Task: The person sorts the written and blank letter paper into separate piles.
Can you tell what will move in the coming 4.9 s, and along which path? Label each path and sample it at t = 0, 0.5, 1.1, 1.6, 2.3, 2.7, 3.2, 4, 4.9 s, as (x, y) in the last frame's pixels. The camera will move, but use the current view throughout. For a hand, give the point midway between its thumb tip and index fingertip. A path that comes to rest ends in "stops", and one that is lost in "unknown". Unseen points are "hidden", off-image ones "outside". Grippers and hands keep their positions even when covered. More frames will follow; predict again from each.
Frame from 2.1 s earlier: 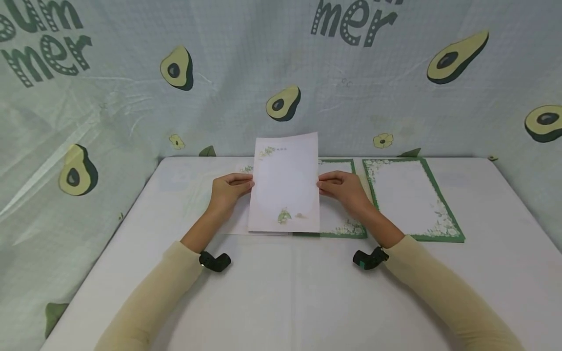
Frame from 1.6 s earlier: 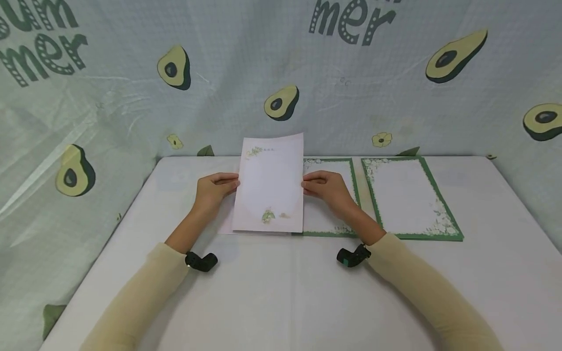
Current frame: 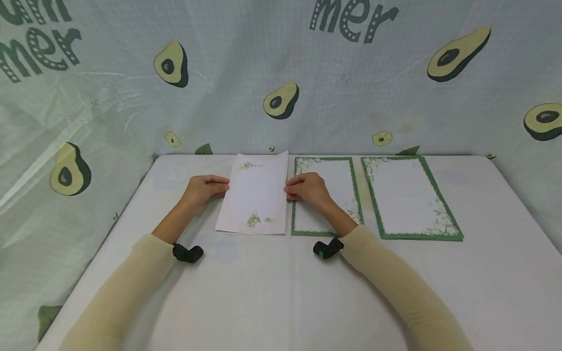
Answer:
left hand: (224, 183) (226, 185) (224, 185) (223, 184) (273, 188) (287, 189) (290, 189) (292, 185) (295, 181)
right hand: (281, 186) (283, 188) (287, 189) (312, 186) (356, 191) (356, 189) (355, 189) (352, 186) (353, 184)

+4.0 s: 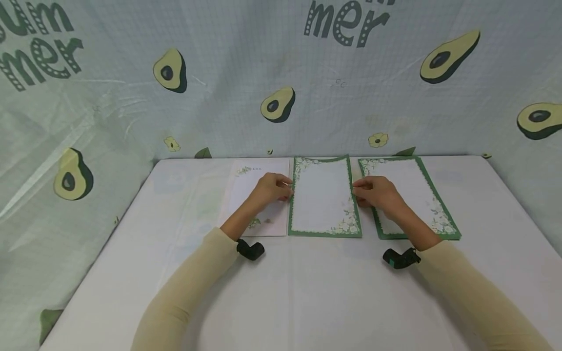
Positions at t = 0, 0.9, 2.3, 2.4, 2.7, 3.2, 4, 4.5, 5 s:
green-bordered letter paper: (322, 196) (325, 194) (332, 181) (334, 179) (339, 180) (343, 178) (358, 180) (368, 182) (378, 183)
left hand: (289, 187) (292, 183) (296, 171) (298, 171) (301, 172) (305, 172) (320, 173) (329, 175) (338, 177)
right hand: (349, 188) (350, 185) (361, 172) (364, 172) (368, 173) (373, 174) (389, 177) (399, 178) (410, 177)

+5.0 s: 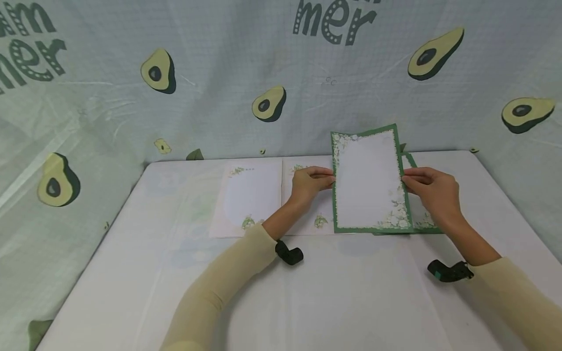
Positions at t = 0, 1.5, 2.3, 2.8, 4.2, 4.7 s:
green-bordered letter paper: (370, 180) (392, 182) (397, 181) (398, 181) (397, 190) (397, 193)
left hand: (330, 175) (351, 179) (356, 179) (358, 179) (354, 180) (342, 182)
right hand: (400, 175) (425, 176) (428, 174) (429, 173) (424, 182) (429, 179)

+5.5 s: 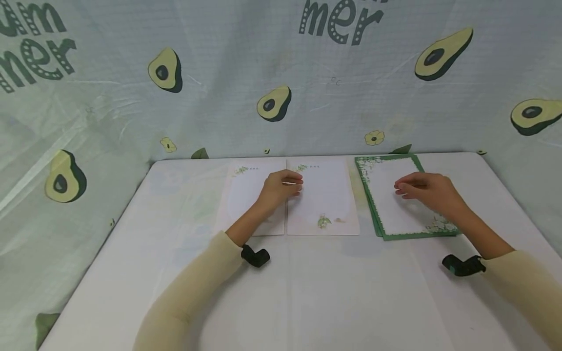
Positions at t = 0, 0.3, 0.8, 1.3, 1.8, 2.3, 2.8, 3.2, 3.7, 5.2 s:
pink floral letter paper: (321, 194) (321, 194) (321, 194) (321, 194) (321, 194) (321, 193) (322, 193) (323, 192) (324, 191) (301, 183)
left hand: (298, 182) (287, 181) (282, 184) (281, 188) (284, 188) (285, 185) (289, 184) (289, 184) (288, 183) (265, 180)
right hand: (393, 186) (379, 189) (361, 193) (353, 195) (352, 192) (350, 193) (349, 191) (349, 187) (350, 184) (330, 180)

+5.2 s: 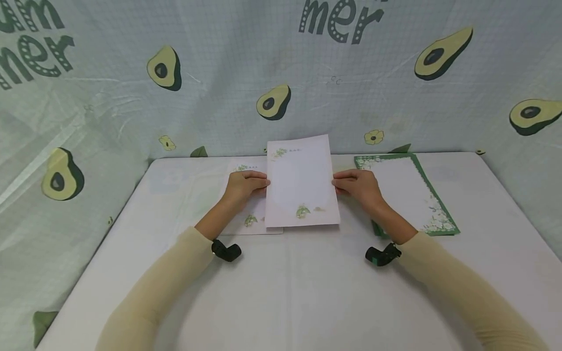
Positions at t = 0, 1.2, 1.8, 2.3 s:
pink floral letter paper: (300, 182) (262, 189) (254, 192) (254, 192)
left hand: (264, 179) (229, 183) (221, 183) (221, 184)
right hand: (330, 179) (289, 185) (280, 189) (280, 190)

